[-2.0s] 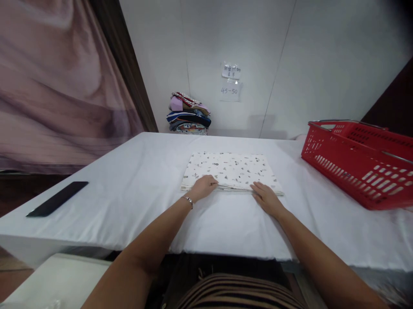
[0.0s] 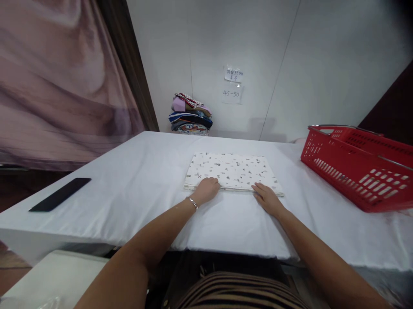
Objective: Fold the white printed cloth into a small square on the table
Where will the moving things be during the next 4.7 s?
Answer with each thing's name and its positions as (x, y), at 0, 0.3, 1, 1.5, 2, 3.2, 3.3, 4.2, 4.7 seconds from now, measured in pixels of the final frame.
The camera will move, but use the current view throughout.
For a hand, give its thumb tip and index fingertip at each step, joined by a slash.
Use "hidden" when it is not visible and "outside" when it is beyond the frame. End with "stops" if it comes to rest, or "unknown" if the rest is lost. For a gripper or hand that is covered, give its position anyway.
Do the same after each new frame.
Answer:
left hand: (217, 188)/(218, 191) (215, 186)/(216, 189) (215, 186)/(218, 184) (206, 188)/(207, 184) (189, 188)/(184, 187) (188, 184)/(183, 182) (188, 184)/(184, 182) (185, 190)/(186, 192) (189, 183)/(192, 185)
right hand: (256, 195)/(251, 187) (256, 195)/(251, 187) (225, 189)/(221, 184) (219, 185)/(216, 186) (218, 188)/(217, 189) (208, 186)/(208, 188) (208, 186)/(208, 188) (202, 185)/(203, 187) (202, 187)/(201, 187)

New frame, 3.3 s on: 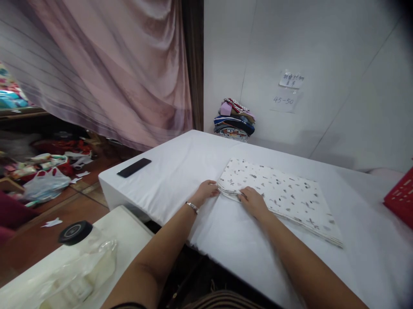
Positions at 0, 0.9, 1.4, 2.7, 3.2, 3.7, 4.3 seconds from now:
left hand: (221, 187)/(217, 184) (217, 192)/(217, 194) (222, 186)/(224, 189) (219, 189)/(222, 190) stops
right hand: (239, 195)/(239, 197) (234, 192)/(234, 194) (234, 194)/(232, 194) (221, 188)/(222, 191) (222, 187)/(223, 192) (223, 188)/(224, 191) (221, 190)/(221, 190)

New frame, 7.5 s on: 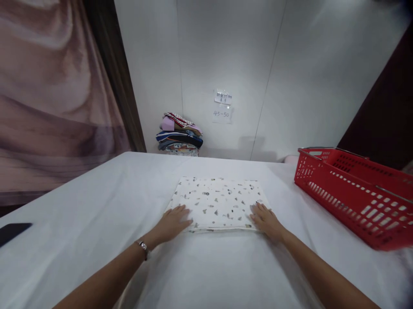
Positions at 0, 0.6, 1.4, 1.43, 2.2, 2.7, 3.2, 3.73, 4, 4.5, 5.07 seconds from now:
white printed cloth: (219, 203) (219, 203) (221, 200) (221, 200) (227, 197) (227, 197) (227, 197) (231, 200) stops
left hand: (191, 217)/(190, 207) (191, 192)/(186, 186) (191, 172)/(184, 174) (192, 172)/(185, 174) (211, 183)/(207, 177) (203, 192)/(200, 183) (201, 199)/(199, 190) (219, 222)/(219, 221) stops
right hand: (251, 215)/(250, 206) (251, 191)/(253, 186) (255, 177)/(258, 176) (256, 177)/(259, 176) (228, 185)/(228, 178) (241, 197)/(241, 188) (253, 203)/(251, 196) (246, 221)/(241, 221) (246, 220)/(242, 223) (245, 224)/(242, 224) (246, 221)/(241, 221)

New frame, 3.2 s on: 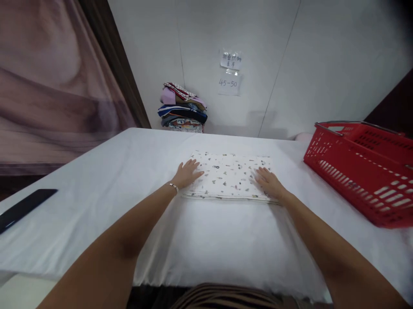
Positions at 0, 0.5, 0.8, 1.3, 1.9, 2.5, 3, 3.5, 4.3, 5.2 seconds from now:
left hand: (203, 174)/(201, 166) (220, 196)/(221, 194) (220, 194)/(221, 194) (220, 197)/(222, 196) (220, 195)/(220, 196) (220, 198)/(221, 197) (220, 196)/(220, 196) (218, 194)/(218, 196) (234, 196)/(232, 200) (234, 198)/(235, 199)
right hand: (256, 180)/(254, 173) (246, 196)/(242, 196) (247, 195)/(243, 197) (245, 198)/(242, 199) (246, 195)/(242, 196) (246, 199)/(242, 199) (249, 197)/(244, 197) (249, 196)/(245, 196) (249, 194)/(244, 195) (245, 198)/(243, 198)

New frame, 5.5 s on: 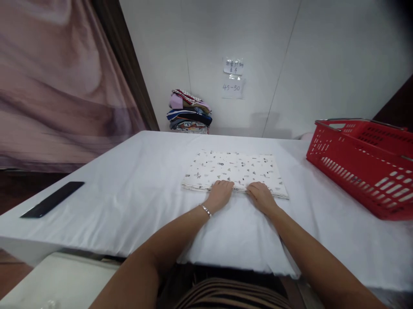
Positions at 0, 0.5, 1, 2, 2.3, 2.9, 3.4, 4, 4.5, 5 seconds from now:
left hand: (228, 189)/(232, 188) (230, 192)/(233, 187) (237, 187)/(236, 189) (236, 188)/(237, 189) (236, 189)/(237, 191) (226, 193)/(229, 191) (207, 189)/(212, 189) (195, 189)/(200, 189) (186, 190)/(194, 187) (186, 183)/(189, 183)
right hand: (247, 191)/(245, 191) (247, 191)/(245, 191) (263, 191)/(257, 186) (288, 194)/(281, 192) (283, 195)/(275, 189) (250, 198)/(248, 187) (238, 200)/(235, 189) (236, 197)/(232, 187) (217, 198)/(213, 189) (203, 200)/(200, 189)

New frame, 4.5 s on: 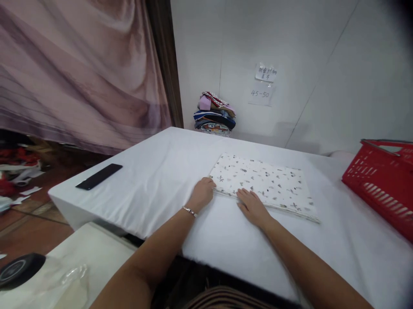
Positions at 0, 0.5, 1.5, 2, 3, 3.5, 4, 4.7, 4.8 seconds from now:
white printed cloth: (262, 181) (262, 182) (258, 175) (258, 175) (258, 175) (255, 175) (251, 175) (260, 176) (261, 177)
left hand: (209, 190)/(216, 189) (210, 183)/(213, 183) (229, 174)/(228, 166) (228, 175)/(227, 169) (233, 155)/(229, 152) (226, 152)/(221, 152) unknown
right hand: (239, 204)/(235, 194) (224, 204)/(222, 192) (225, 203)/(224, 188) (281, 174)/(287, 169) (290, 168)/(293, 165) (292, 171)/(296, 169) (298, 176)/(307, 174) (314, 203)/(317, 199) (314, 205)/(317, 200)

